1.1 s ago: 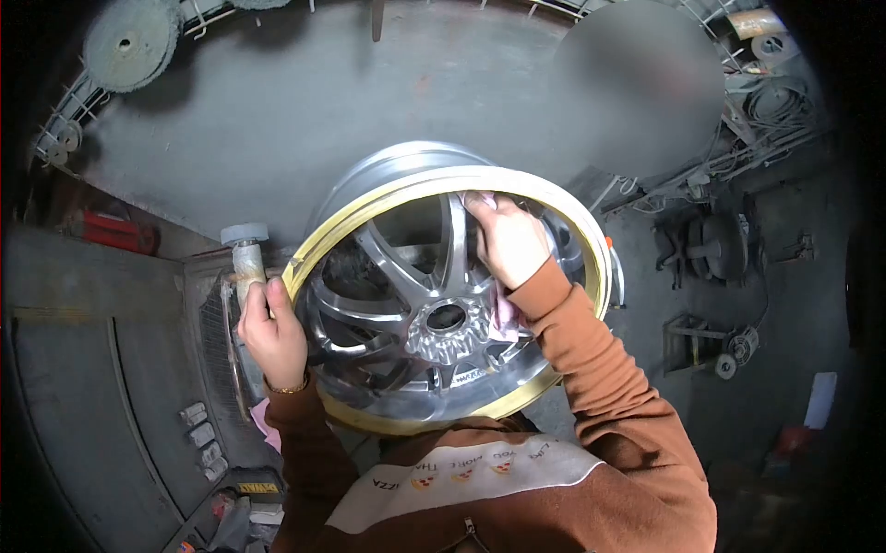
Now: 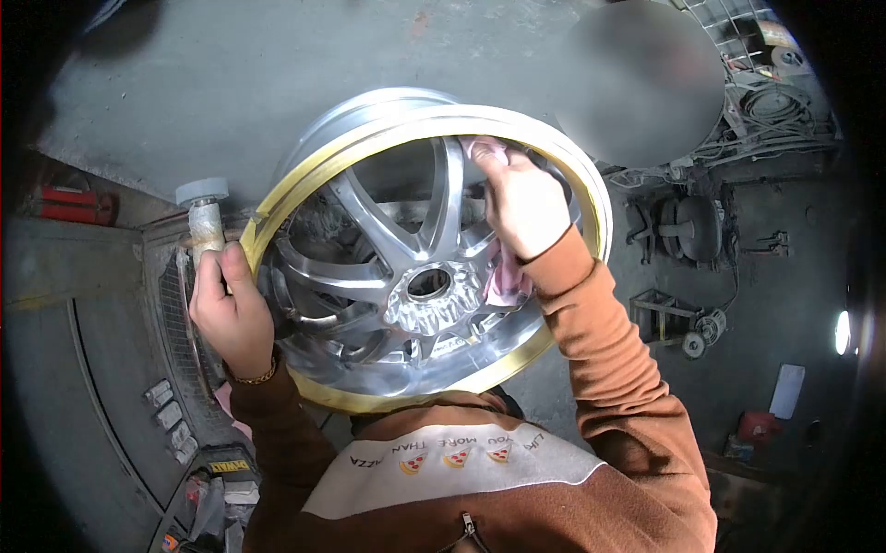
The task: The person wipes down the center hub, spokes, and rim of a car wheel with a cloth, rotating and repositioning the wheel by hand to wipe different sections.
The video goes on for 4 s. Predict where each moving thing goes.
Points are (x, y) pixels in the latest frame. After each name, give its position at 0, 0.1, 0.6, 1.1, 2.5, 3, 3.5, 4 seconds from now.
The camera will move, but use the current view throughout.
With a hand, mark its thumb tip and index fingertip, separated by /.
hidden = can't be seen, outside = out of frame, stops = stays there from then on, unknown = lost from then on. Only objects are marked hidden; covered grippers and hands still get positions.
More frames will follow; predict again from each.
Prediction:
silver alloy wheel with yellow-taped rim: (428, 274) (429, 273) (432, 274) (432, 277) (438, 286) (440, 302) (443, 300) (439, 309)
pink wiping cloth: (503, 249) (495, 251) (496, 234) (479, 227) (482, 221) (509, 296) (465, 269) (447, 269)
right hand: (489, 181)/(472, 153) (478, 178)/(461, 150) (490, 200)/(461, 179) (489, 244)/(457, 230) (491, 244)/(462, 217) (444, 288)/(465, 248) (443, 296)/(454, 251) (430, 301)/(445, 251)

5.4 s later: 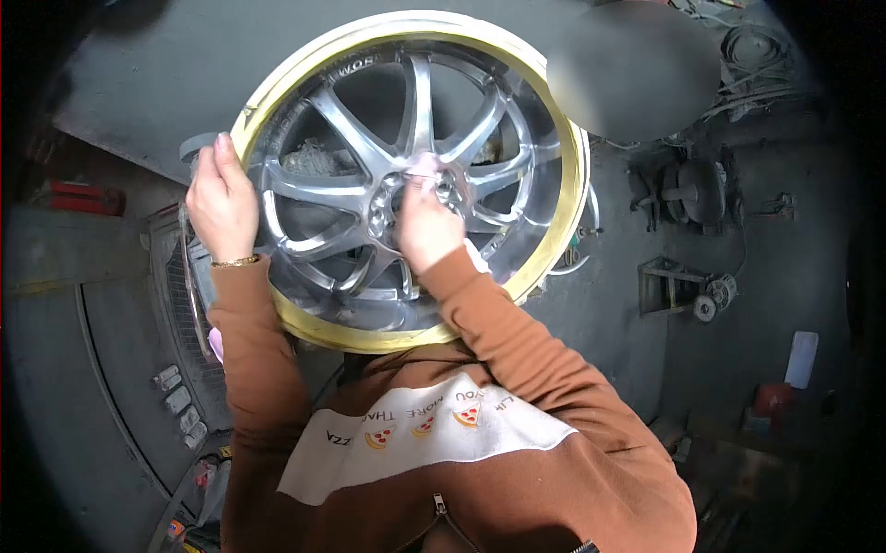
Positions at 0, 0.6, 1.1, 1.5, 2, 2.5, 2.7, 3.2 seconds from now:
pink wiping cloth: (435, 187) (429, 209) (413, 155) (468, 165) (480, 147) (485, 149) (479, 155) (466, 210)
left hand: (224, 137)/(227, 158) (221, 137)/(225, 151) (222, 138)/(224, 153) (224, 140)/(226, 158) (224, 141)/(226, 159) (222, 140)/(226, 159) (220, 140)/(225, 159) (214, 237)/(229, 242)
right hand: (412, 211)/(421, 174) (404, 210)/(411, 169) (415, 193)/(408, 147) (455, 108)/(428, 82) (475, 133)/(438, 117) (475, 95)/(445, 75) (454, 96)/(430, 82) (473, 233)/(461, 229)

